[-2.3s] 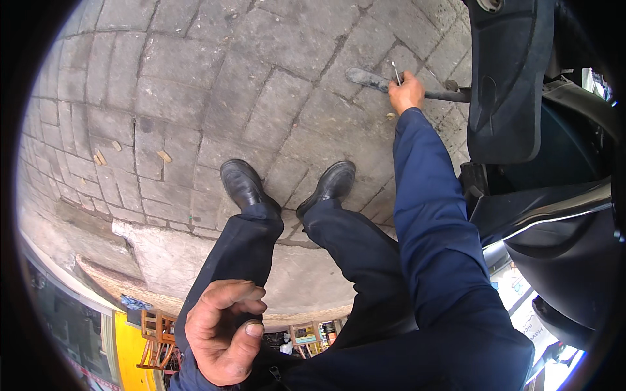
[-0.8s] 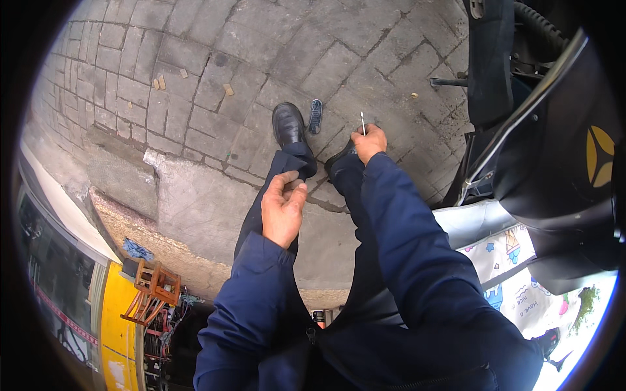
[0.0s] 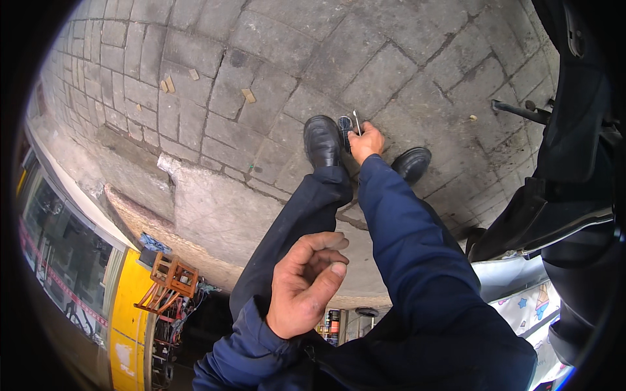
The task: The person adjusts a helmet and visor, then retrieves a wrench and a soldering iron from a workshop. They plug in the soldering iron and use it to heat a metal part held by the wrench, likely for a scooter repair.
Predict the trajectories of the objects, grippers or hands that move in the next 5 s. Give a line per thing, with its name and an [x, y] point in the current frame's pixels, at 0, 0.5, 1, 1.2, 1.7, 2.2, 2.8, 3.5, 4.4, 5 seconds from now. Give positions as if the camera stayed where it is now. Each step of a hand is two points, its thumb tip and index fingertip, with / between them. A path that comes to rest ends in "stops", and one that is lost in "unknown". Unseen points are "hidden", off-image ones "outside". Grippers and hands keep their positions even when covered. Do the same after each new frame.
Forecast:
gray oblong plastic cover: [346, 133] [343, 196] hidden hidden hidden outside outside outside outside outside
small metal wrench: [358, 124] [370, 183] hidden hidden hidden outside outside outside outside outside
left hand: [342, 268]/[341, 237] [332, 251]/[308, 216] unknown
right hand: [351, 131]/[359, 132] [347, 200]/[362, 199] unknown

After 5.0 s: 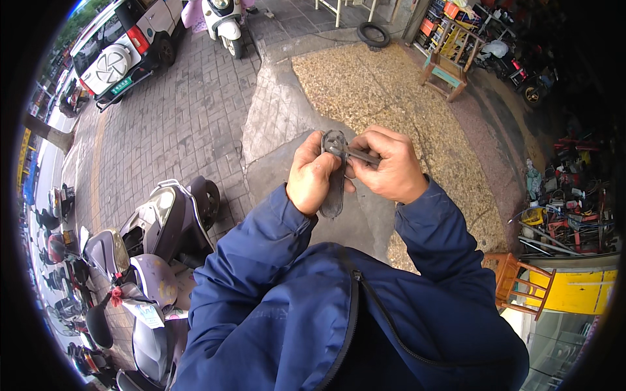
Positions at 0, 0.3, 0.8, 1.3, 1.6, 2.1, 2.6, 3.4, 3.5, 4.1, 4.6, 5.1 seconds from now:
gray oblong plastic cover: [334, 174] [333, 174] [337, 170] [341, 187] [348, 194] [359, 210] [358, 216] [363, 193] [366, 173] [358, 114] [353, 88] [353, 88]
small metal wrench: [360, 154] [358, 154] [360, 158] [388, 147] [393, 161] [396, 179] [398, 185] [403, 177] [401, 168] [391, 112] [385, 84] [383, 74]
left hand: [334, 161]/[342, 145] [338, 160]/[343, 148] [344, 170]/[349, 157] [350, 181]/[356, 162] [358, 190]/[369, 166] [369, 201]/[383, 185] [372, 208]/[385, 194] [374, 189]/[375, 178] [375, 179]/[372, 170] [366, 121]/[366, 112] [361, 93]/[359, 88] [363, 81]/[372, 78]
right hand: [356, 158]/[357, 149] [356, 160]/[357, 151] [358, 164]/[361, 156] [367, 162]/[367, 158] [376, 175]/[369, 169] [391, 190]/[386, 185] [394, 196]/[389, 189] [380, 188]/[384, 188] [379, 177]/[384, 178] [370, 116]/[373, 120] [364, 88]/[368, 93] [378, 80]/[371, 75]

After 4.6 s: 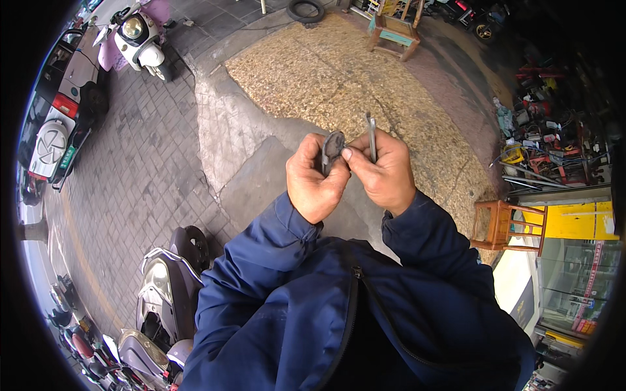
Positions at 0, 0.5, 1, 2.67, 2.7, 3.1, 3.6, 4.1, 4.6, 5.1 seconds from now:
gray oblong plastic cover: [332, 153] [333, 158] [373, 143] [465, 11] [467, 11] [472, 7] outside outside outside outside
small metal wrench: [373, 139] [367, 124] [394, 107] [463, 27] [465, 27] [476, 15] [476, 1] outside outside outside
left hand: [343, 158]/[340, 153] [344, 145]/[352, 130] [383, 127]/[389, 121] [466, 12]/[466, 11] [469, 11]/[470, 10] [474, 7]/[474, 6] outside outside outside outside
right hand: [346, 151]/[352, 156] [362, 135]/[350, 126] [397, 121]/[386, 116] [463, 27]/[461, 22] [465, 26]/[464, 20] [482, 35]/[480, 36] [495, 44]/[493, 46] outside outside outside

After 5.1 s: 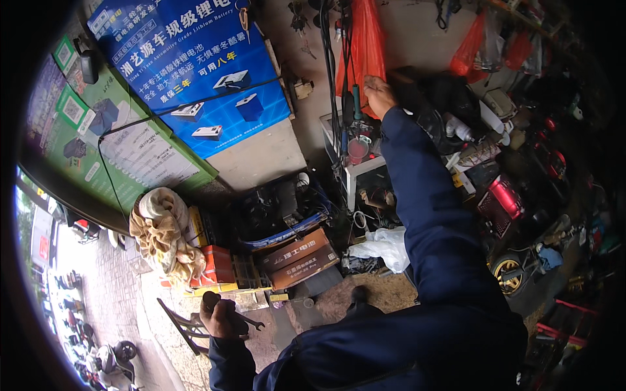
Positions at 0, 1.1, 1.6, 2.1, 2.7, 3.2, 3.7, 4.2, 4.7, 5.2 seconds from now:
gray oblong plastic cover: [224, 311] [236, 309] [209, 328] outside outside outside hidden hidden [112, 380] [87, 314]
small metal wrench: [248, 321] [262, 315] hidden hidden outside outside hidden hidden hidden [92, 317]
black corded soldering iron: hidden [382, 80] [240, 199] outside hidden hidden hidden hidden [91, 364] [76, 300]
left hand: [222, 302]/[217, 305] [232, 298]/[227, 295] [209, 319]/[205, 312] outside outside outside unknown
right hand: [365, 85]/[362, 78] [375, 25]/[370, 32] [193, 91]/[182, 108] unknown

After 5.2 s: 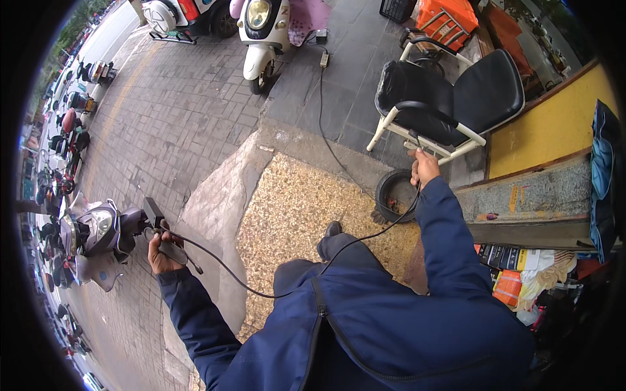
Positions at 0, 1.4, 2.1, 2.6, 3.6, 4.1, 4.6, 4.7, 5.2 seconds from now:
gray oblong plastic cover: [168, 249] outside [310, 6] [320, 7] [314, 4] outside [343, 21] [347, 26] [352, 39]
small metal wrench: [193, 264] [276, 2] [320, 9] [330, 10] [325, 6] outside [353, 16] [357, 20] [358, 31]
black corded soldering iron: [153, 212] outside outside outside outside outside [327, 29] [334, 37] [344, 60]
left hand: [157, 236]/[159, 225] outside [303, 2]/[303, 4] [312, 4]/[311, 5] [303, 2]/[303, 3] outside [338, 21]/[336, 23] [343, 27]/[341, 28] [350, 39]/[347, 40]
right hand: [420, 149]/[410, 154] outside outside outside outside outside [329, 15]/[327, 16] [328, 25]/[326, 26] [324, 53]/[324, 53]

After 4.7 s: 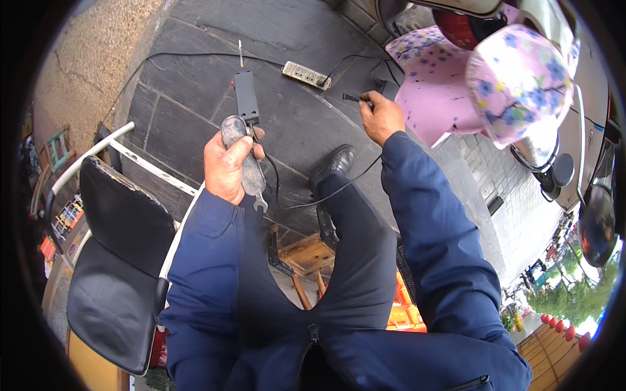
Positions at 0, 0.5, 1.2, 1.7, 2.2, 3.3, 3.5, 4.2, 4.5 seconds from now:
gray oblong plastic cover: [244, 155] [224, 153] [228, 158] [250, 186] [248, 225] [224, 242] [226, 242] stops
small metal wrench: [259, 199] [233, 182] [234, 201] [255, 223] [249, 247] stops
black corded soldering iron: [246, 97] [236, 111] [248, 94] [250, 143] [275, 193] [312, 183] [332, 169] [330, 194] [328, 195]
left hand: [247, 140]/[252, 130] [228, 146]/[234, 136] [233, 149]/[240, 140] [258, 181]/[263, 175] [256, 221]/[260, 214] [217, 236]/[217, 217] [219, 237]/[221, 213] [223, 237]/[227, 211] [225, 236]/[228, 212]
right hand: [362, 104]/[364, 99] [322, 79]/[328, 80] [318, 81]/[320, 78] [254, 127]/[233, 119] [287, 177]/[282, 171] [309, 182]/[304, 174] [340, 169]/[324, 151] [331, 211]/[324, 176] [326, 212]/[322, 176]

